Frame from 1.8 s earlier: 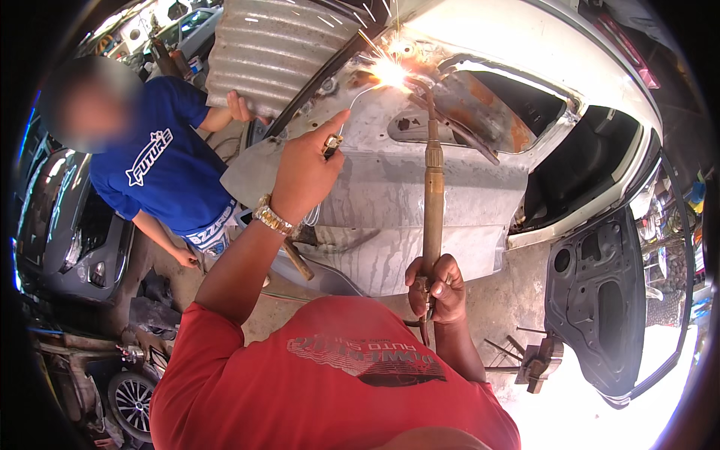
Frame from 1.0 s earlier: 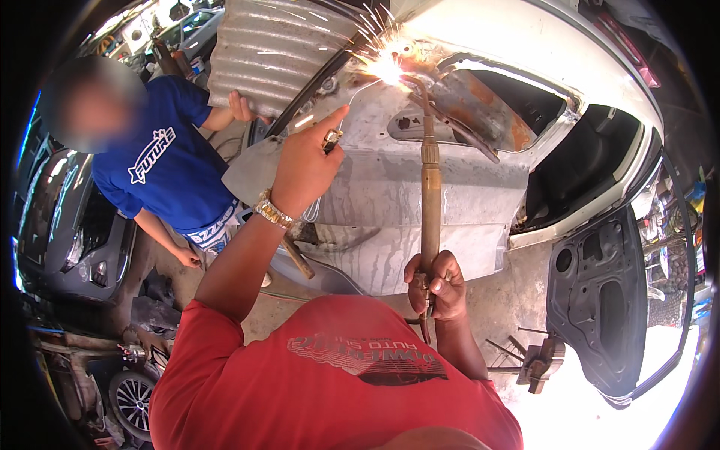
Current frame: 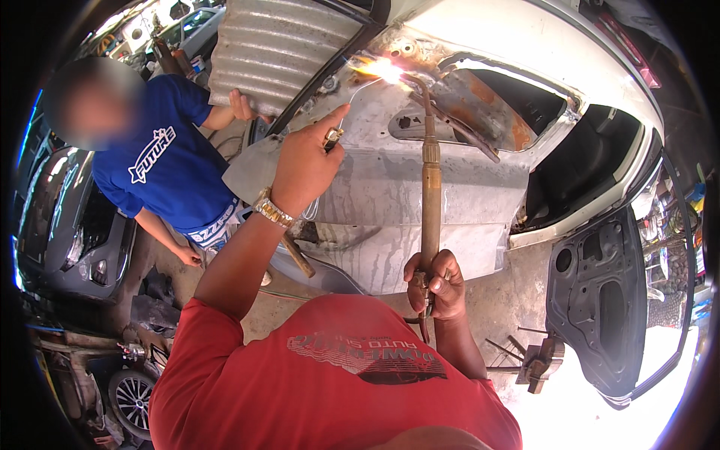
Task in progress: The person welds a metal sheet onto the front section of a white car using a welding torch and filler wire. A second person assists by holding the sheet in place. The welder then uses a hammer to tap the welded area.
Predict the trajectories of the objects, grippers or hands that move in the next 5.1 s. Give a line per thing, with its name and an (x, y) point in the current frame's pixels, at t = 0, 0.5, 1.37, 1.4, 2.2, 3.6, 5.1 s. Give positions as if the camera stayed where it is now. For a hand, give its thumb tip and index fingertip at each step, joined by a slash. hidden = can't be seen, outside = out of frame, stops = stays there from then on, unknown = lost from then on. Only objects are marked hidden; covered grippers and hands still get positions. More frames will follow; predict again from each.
left hand: (336, 144)/(348, 104) (337, 143)/(351, 103) (338, 140)/(353, 99) (338, 140)/(353, 100) (339, 139)/(353, 101) (340, 135)/(355, 97) (342, 133)/(358, 93)

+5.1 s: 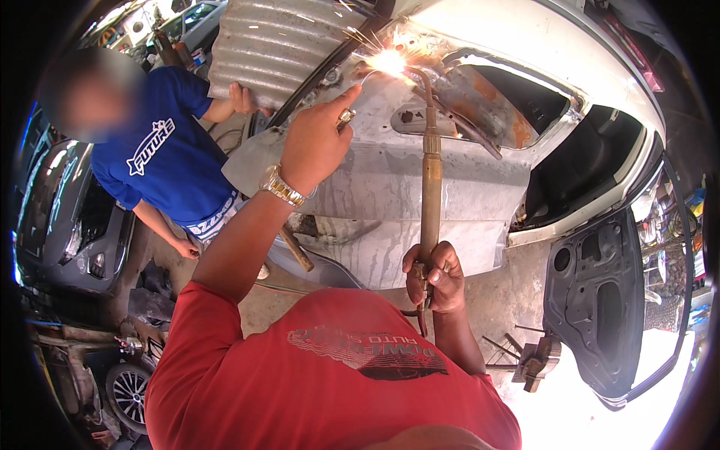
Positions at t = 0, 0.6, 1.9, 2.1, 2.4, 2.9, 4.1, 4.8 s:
brass gas welding torch: (431, 190) (432, 191) (431, 189) (431, 189) (431, 190) (485, 194) (461, 185) (444, 183)
looped silver filler wire: (348, 109) (351, 108) (353, 106) (353, 106) (353, 106) (350, 171) (318, 168) (340, 155)
left hand: (343, 125)/(360, 86) (346, 123)/(362, 85) (348, 121)/(363, 84) (348, 122)/(364, 84) (349, 122)/(364, 84) (355, 144)/(347, 111) (309, 194)/(301, 152) (334, 155)/(339, 142)
right hand: (437, 269)/(436, 271) (438, 271)/(437, 272) (436, 270)/(437, 268) (436, 271)/(437, 268) (436, 270)/(436, 269) (475, 310)/(474, 303) (468, 290)/(470, 287) (445, 279)/(448, 278)

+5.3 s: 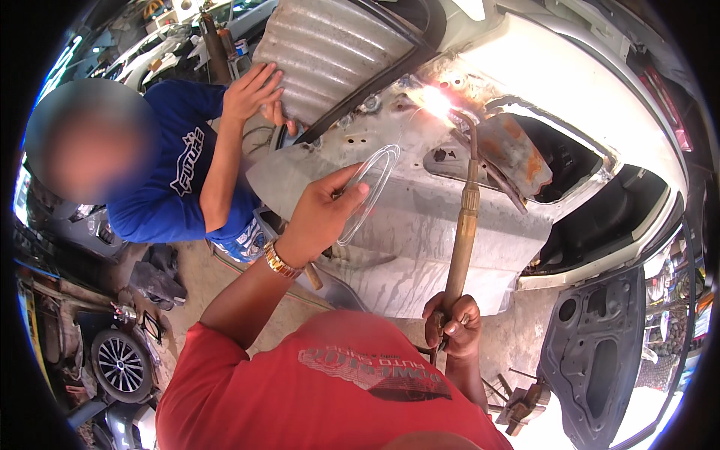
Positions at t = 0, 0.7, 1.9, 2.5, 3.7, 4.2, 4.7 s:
looped silver filler wire: (372, 186) (359, 168) (364, 178) (375, 174) (377, 170) stops
left hand: (366, 187)/(369, 168) (347, 181)/(344, 151) (360, 184)/(360, 152) (369, 189)/(373, 158) (371, 187)/(372, 155) stops

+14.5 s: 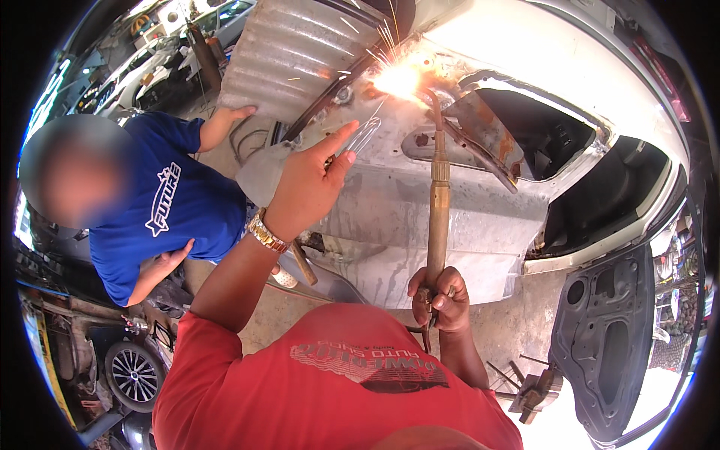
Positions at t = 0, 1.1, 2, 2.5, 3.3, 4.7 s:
brass gas welding torch: (439, 205) (439, 205) (460, 219) (446, 210) stops
looped silver filler wire: (363, 135) (360, 130) (336, 95) (341, 89) stops
left hand: (353, 158)/(353, 127) (352, 153)/(357, 118) (318, 130)/(311, 119) (316, 121)/(314, 112) (323, 124)/(317, 110) (324, 124)/(314, 113)
right hand: (439, 298)/(440, 295) (439, 298)/(440, 295) (459, 317)/(459, 313) (446, 306)/(449, 303) stops

